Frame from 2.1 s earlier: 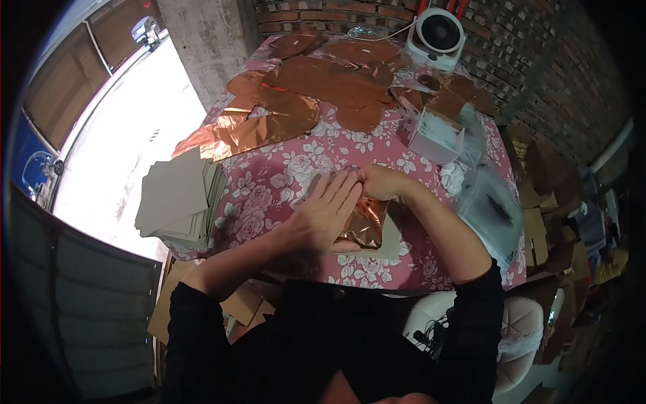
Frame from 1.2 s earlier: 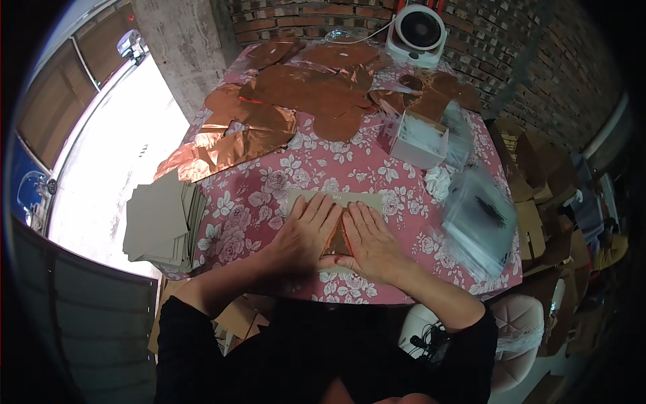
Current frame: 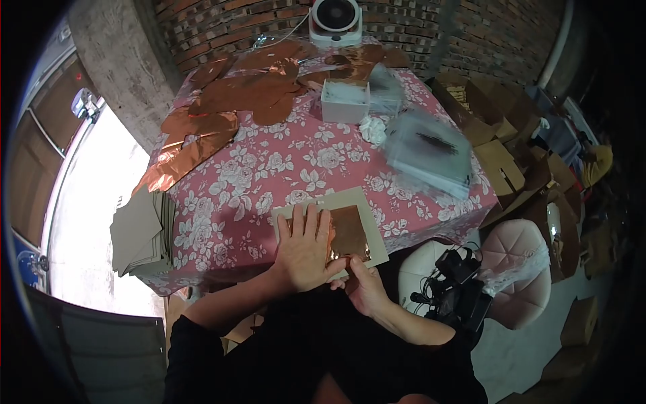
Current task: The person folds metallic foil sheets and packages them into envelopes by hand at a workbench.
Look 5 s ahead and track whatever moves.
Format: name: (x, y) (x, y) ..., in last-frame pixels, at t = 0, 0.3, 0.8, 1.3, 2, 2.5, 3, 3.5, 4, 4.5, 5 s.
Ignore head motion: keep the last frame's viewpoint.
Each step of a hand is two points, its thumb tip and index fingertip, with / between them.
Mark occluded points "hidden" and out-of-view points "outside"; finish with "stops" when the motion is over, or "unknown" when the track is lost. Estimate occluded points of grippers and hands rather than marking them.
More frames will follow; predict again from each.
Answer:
folded copper foil sheet: (329, 235) (329, 239) (333, 238) (419, 233) (513, 223) (516, 221) (486, 205) (423, 209) (390, 215) (380, 220) (363, 224)
beige cardboard backing card: (329, 234) (330, 236) (330, 235) (416, 230) (511, 221) (514, 218) (483, 199) (423, 204) (393, 212) (383, 218) (369, 223)
clear plastic sleeve with printed text: (429, 147) (429, 147) (429, 147) (429, 147) (430, 149) (431, 147) (291, 167) (284, 205) (284, 202) (285, 201) (289, 204)
left hand: (343, 261)/(322, 212) (343, 257)/(322, 212) (338, 254)/(318, 212) (363, 168)/(358, 151) (432, 166)/(434, 148) (441, 157)/(447, 139) (292, 185)/(283, 175) (295, 220)/(278, 201) (294, 218)/(279, 205) (289, 213)/(282, 210) (298, 214)/(290, 217)
right hand: (356, 256)/(336, 263) (362, 249)/(342, 252) (346, 253)/(337, 254) (440, 248)/(436, 241) (520, 248)/(516, 237) (520, 247)/(516, 233) (493, 230)/(487, 212) (447, 220)/(441, 218) (417, 220)/(414, 209) (409, 220)/(405, 216) (390, 226)/(382, 224)

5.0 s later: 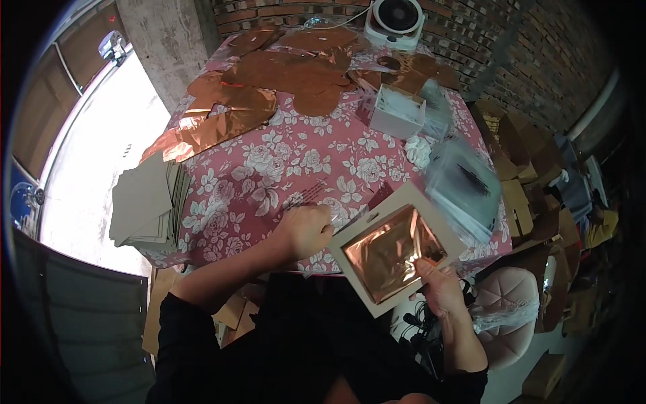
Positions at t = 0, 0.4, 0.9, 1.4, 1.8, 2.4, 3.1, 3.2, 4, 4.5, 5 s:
folded copper foil sheet: (394, 252) (371, 270) (371, 272) (368, 271) (365, 274) (353, 270) (349, 270) (349, 268) (320, 298) (322, 322) (326, 320)
beige cardboard backing card: (396, 248) (371, 266) (370, 268) (367, 268) (366, 268) (353, 265) (348, 264) (349, 264) (321, 288) (324, 313) (329, 307)
clear plastic sleeve with printed text: (321, 212) (319, 216) (312, 221) (319, 222) (312, 224) (326, 233) (327, 237) (306, 241) (309, 266) (319, 286) (326, 304)
left hand: (329, 226)/(319, 226) (333, 228)/(324, 228) (336, 233)/(328, 231) (335, 242)/(327, 239) (321, 248)/(317, 243) (327, 266)/(327, 255) (325, 274)/(326, 263) (323, 275)/(319, 270) (282, 274)/(289, 269) (291, 296)/(298, 290) (293, 326)/(300, 324)
right hand: (420, 261)/(411, 256) (400, 272)/(394, 269) (400, 271)/(393, 272) (396, 272)/(390, 272) (394, 272)/(389, 277) (374, 274)/(370, 280) (369, 283)/(362, 280) (370, 280)/(363, 279) (357, 312)/(351, 313) (360, 293)/(352, 281) (362, 327)/(354, 314)

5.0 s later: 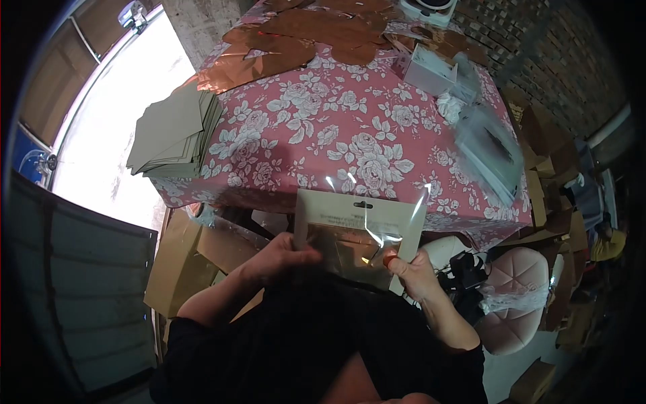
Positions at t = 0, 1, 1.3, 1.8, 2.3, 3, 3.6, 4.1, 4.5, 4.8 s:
folded copper foil sheet: (352, 256) (373, 192) (374, 190) (368, 188) (366, 186) (366, 180) (369, 174) (366, 171) (367, 171) (368, 178)
beige cardboard backing card: (357, 241) (375, 186) (375, 183) (367, 179) (364, 175) (363, 170) (368, 166) (370, 166) (367, 165) (368, 172)
clear plastic sleeve with printed text: (360, 227) (375, 186) (375, 184) (367, 180) (364, 176) (364, 171) (368, 167) (368, 167) (367, 167) (367, 175)
left hand: (316, 261)/(322, 262) (330, 197)/(343, 215) (348, 230)/(334, 220) (378, 237)/(394, 195) (376, 229)/(395, 185) (374, 234)/(390, 179) (377, 208)/(386, 171) (398, 207)/(415, 179) (397, 207)/(414, 179) (368, 186)/(376, 148)
right hand: (391, 265)/(382, 253) (399, 231)/(382, 230) (395, 228)/(377, 229) (390, 226)/(376, 237) (387, 227)/(375, 235) (387, 226)/(374, 236) (389, 223)/(374, 229) (390, 222)/(373, 228) (389, 222)/(372, 228) (392, 218)/(374, 223)

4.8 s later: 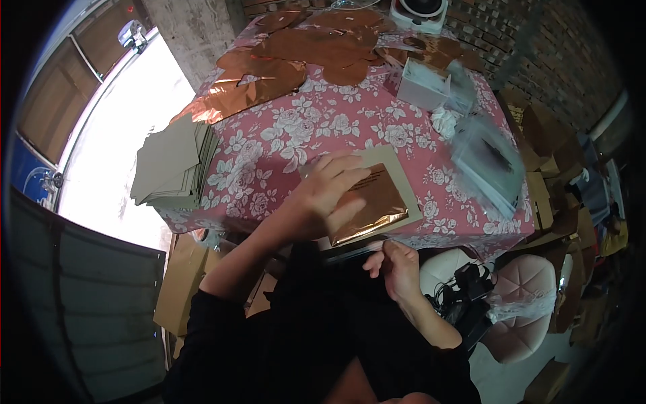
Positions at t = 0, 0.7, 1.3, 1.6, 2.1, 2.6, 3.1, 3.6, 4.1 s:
folded copper foil sheet: (361, 205) (367, 184) (358, 156) (358, 153) (356, 151) (347, 142) (362, 154) stops
beige cardboard backing card: (360, 199) (369, 179) (358, 149) (357, 146) (353, 142) (348, 136) (363, 147) stops
clear plastic sleeve with printed text: (360, 202) (369, 182) (359, 151) (357, 148) (353, 144) (348, 138) (363, 149) stops
thin translucent plastic straw: hidden hidden hidden hidden hidden hidden (426, 183) (418, 188) (402, 170)
left hand: (359, 216)/(364, 177) (344, 222)/(348, 180) (344, 195)/(347, 163) (350, 192)/(363, 169) (349, 187)/(358, 161) (302, 135)/(299, 115) (372, 195)/(391, 143) (377, 195)/(391, 142) (382, 189)/(390, 146)
right hand: (388, 242)/(370, 248) (387, 217)/(371, 227) (424, 185)/(419, 174) (411, 188)/(401, 160) (391, 115)/(385, 105) (376, 90)/(378, 92) (442, 197)/(446, 196) (425, 199)/(434, 202) (408, 177)/(414, 177)

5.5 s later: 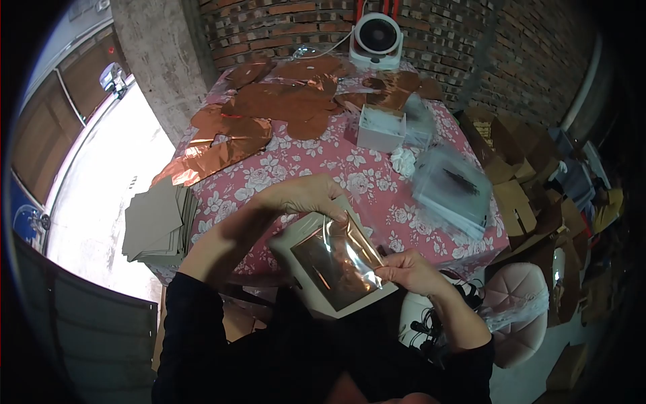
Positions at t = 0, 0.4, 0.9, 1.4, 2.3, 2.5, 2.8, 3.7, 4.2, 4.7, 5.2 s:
folded copper foil sheet: (341, 264) (352, 262) (360, 268) (350, 256) (311, 230) (311, 228) (308, 227) (310, 223) (307, 222) (307, 222) (301, 227)
beige cardboard backing card: (333, 259) (340, 262) (347, 265) (344, 257) (313, 222) (311, 220) (308, 219) (309, 213) (306, 213) (306, 214) (301, 217)
clear plastic sleeve with printed text: (336, 257) (343, 259) (350, 262) (348, 253) (313, 223) (311, 221) (308, 221) (309, 215) (307, 215) (306, 215) (301, 218)
thin translucent plastic straw: hidden (373, 204) (383, 203) (391, 202) (371, 223) (366, 227) (361, 232) (353, 232) stops
left hand: (345, 221)/(345, 221) (357, 223)/(363, 211) (361, 228)/(364, 223) (340, 212)/(342, 210) (351, 227)/(363, 216) (331, 219)/(324, 190) (334, 239)/(322, 197) (335, 247)/(326, 201) (337, 249)/(327, 200) (336, 249)/(329, 200) (333, 241)/(326, 198)
right hand: (376, 271)/(370, 274) (379, 211)/(381, 198) (383, 205)/(384, 203) (409, 185)/(403, 189) (412, 237)/(420, 252) (402, 243)/(408, 248) (376, 244)/(369, 234) (368, 243)/(360, 226) (374, 246)/(355, 224) (368, 246)/(356, 227) (365, 243)/(356, 227)

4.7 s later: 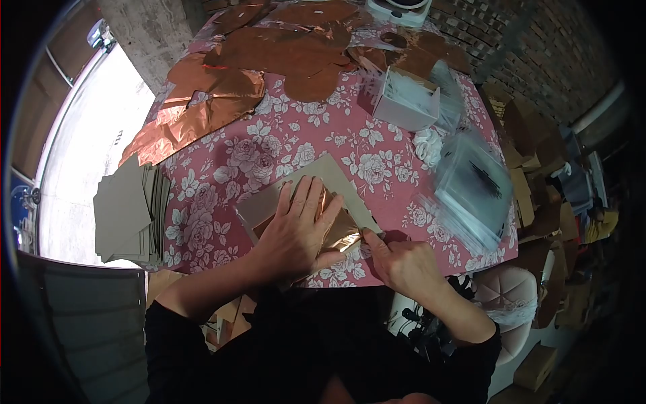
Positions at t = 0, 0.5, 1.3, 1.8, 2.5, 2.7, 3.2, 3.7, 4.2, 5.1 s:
thin translucent plastic straw: (358, 233) (360, 233) (368, 240) stops
left hand: (341, 259)/(337, 198) (339, 251)/(334, 196) (336, 247)/(333, 196) (338, 257)/(340, 204) unknown
right hand: (380, 256)/(369, 233) (376, 252)/(369, 233) (378, 245)/(385, 244) (378, 249)/(381, 237) (379, 250)/(381, 241) (380, 251)/(382, 242) (380, 252)/(378, 240) (383, 250)/(375, 233) (393, 248)/(387, 237) (386, 244)/(378, 235)

